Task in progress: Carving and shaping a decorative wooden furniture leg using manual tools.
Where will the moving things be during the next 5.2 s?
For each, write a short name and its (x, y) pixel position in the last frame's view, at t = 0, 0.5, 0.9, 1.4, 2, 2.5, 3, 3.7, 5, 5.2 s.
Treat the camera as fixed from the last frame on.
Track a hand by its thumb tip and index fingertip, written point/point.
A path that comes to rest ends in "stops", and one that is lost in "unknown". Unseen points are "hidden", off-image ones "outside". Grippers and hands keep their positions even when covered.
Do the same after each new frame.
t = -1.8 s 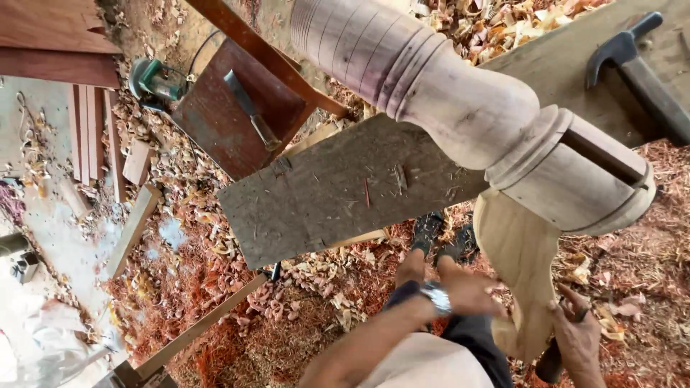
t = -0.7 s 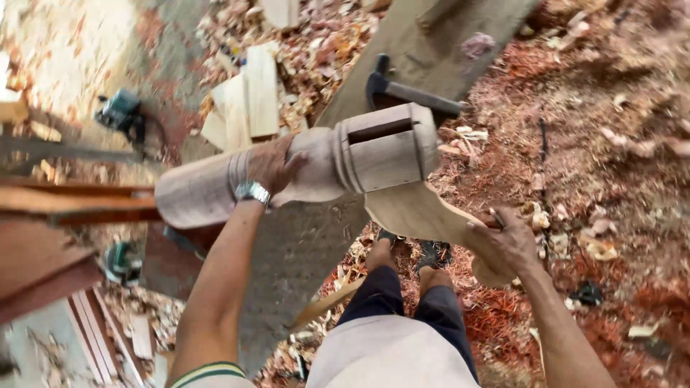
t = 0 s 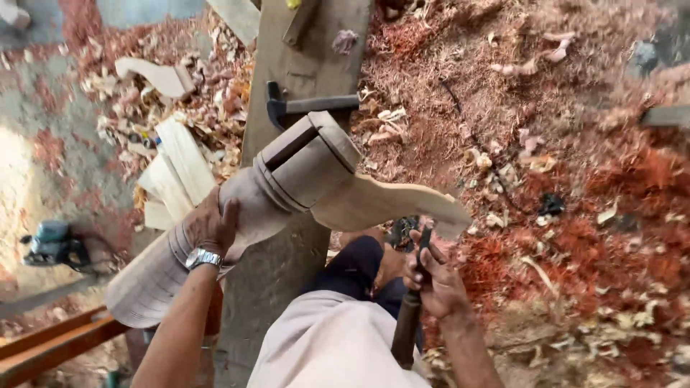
turned wooden pedestal with curved leg: (250, 203) (263, 181) (267, 193) (266, 180) stops
wooden-handled chisel: (413, 293) (407, 287) (396, 285) (372, 238) (371, 239) (369, 237) (385, 251) (378, 235) (380, 231) (383, 232)
left hand: (235, 196)/(218, 185) (246, 177)/(228, 175) (276, 192)/(239, 169) (277, 189)/(238, 163) (278, 190)/(236, 161) stops
right hand: (430, 246)/(414, 232) (413, 259)/(406, 243) (393, 251)/(400, 232) (357, 215)/(348, 195) (356, 213)/(348, 194) (356, 215)/(345, 193) (359, 218)/(354, 201) (358, 209)/(346, 191) (360, 207)/(348, 188) (362, 207)/(352, 189)

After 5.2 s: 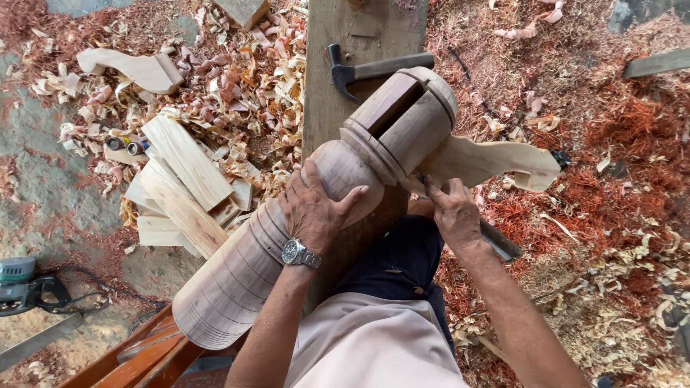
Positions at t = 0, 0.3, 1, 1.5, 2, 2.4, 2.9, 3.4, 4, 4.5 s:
turned wooden pedestal with curved leg: (345, 178) (339, 179) (343, 177) (346, 177) (347, 171) (345, 172) (348, 172) (346, 170) (337, 158) (330, 146)
wooden-handled chisel: (468, 217) (479, 212) (462, 214) (464, 211) (461, 206) (473, 208) (467, 202) (476, 201) (484, 84) (456, 21)
left hand: (364, 190)/(306, 158) (362, 190)/(303, 160) (358, 181)/(303, 158) (362, 182)/(304, 157) (363, 176)/(305, 152) (361, 174)/(306, 153) (364, 174)/(307, 151) (364, 173)/(306, 151) (362, 171)/(304, 144) (355, 164)/(295, 134)
right hand: (436, 195)/(424, 177) (439, 186)/(427, 180) (429, 188)/(426, 172) (431, 185)/(423, 173) (432, 180)/(419, 171) (433, 181)/(424, 169) (434, 174)/(424, 161) (439, 176)/(429, 167) (446, 59)/(442, 49) (412, 7)/(407, 7)

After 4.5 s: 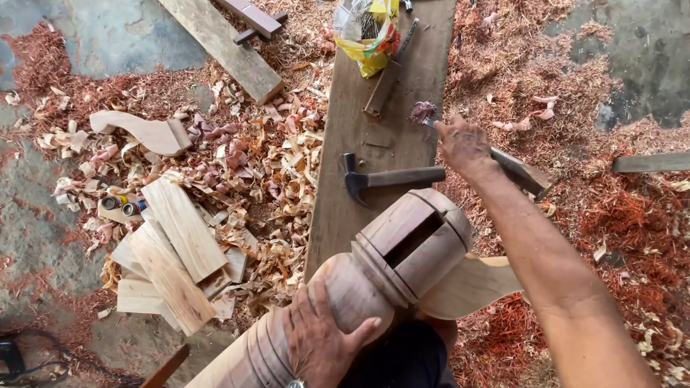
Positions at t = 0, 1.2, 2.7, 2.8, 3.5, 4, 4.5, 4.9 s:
turned wooden pedestal with curved leg: (351, 293) (345, 315) (351, 345) (350, 344) (349, 340) (350, 343) (352, 344) (354, 348)
wooden-handled chisel: (487, 154) (533, 233) (494, 375) (491, 376) outside (467, 376) (483, 377) (494, 382)
left hand: (378, 320)/(314, 272) (373, 314)/(325, 264) (383, 329)/(348, 256) (383, 328)/(348, 256) (380, 323)/(346, 254) (380, 326)/(346, 258) stops
right hand: (444, 132)/(438, 128) (506, 203)/(499, 190) (453, 339)/(446, 324) (451, 338)/(444, 326) (451, 345)/(447, 326) (444, 341)/(445, 317) (453, 341)/(447, 321) (465, 345)/(451, 322)

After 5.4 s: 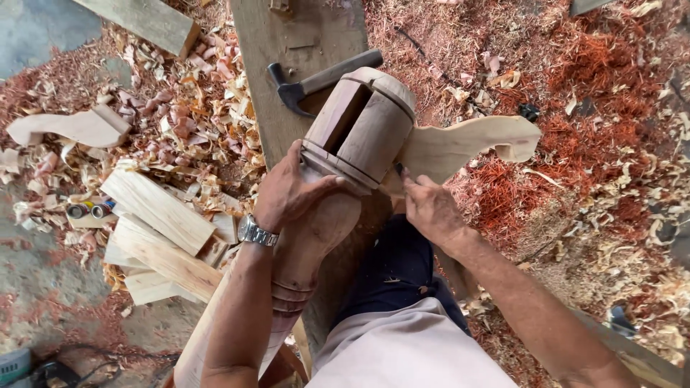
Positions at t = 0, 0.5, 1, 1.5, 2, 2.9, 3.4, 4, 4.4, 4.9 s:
turned wooden pedestal with curved leg: (323, 211) (324, 211) (326, 210) (325, 206) (325, 208) (325, 214) (325, 222) (320, 232) stops
wooden-handled chisel: (434, 230) (428, 229) (420, 229) (416, 242) (455, 216) (460, 204) (470, 186) (460, 203) stops
left hand: (338, 183)/(300, 140) (339, 182)/(297, 141) (343, 179)/(300, 138) (344, 179)/(300, 136) (335, 176)/(300, 135) (337, 184)/(297, 141) (337, 192)/(297, 150) (332, 205)/(293, 161) stops
right hand: (409, 192)/(401, 174) (408, 179)/(409, 163) (401, 177)/(400, 168) (393, 190)/(393, 196) (433, 190)/(425, 173) (433, 183)/(416, 158) (438, 181)/(408, 164) (433, 193)/(402, 173) stops

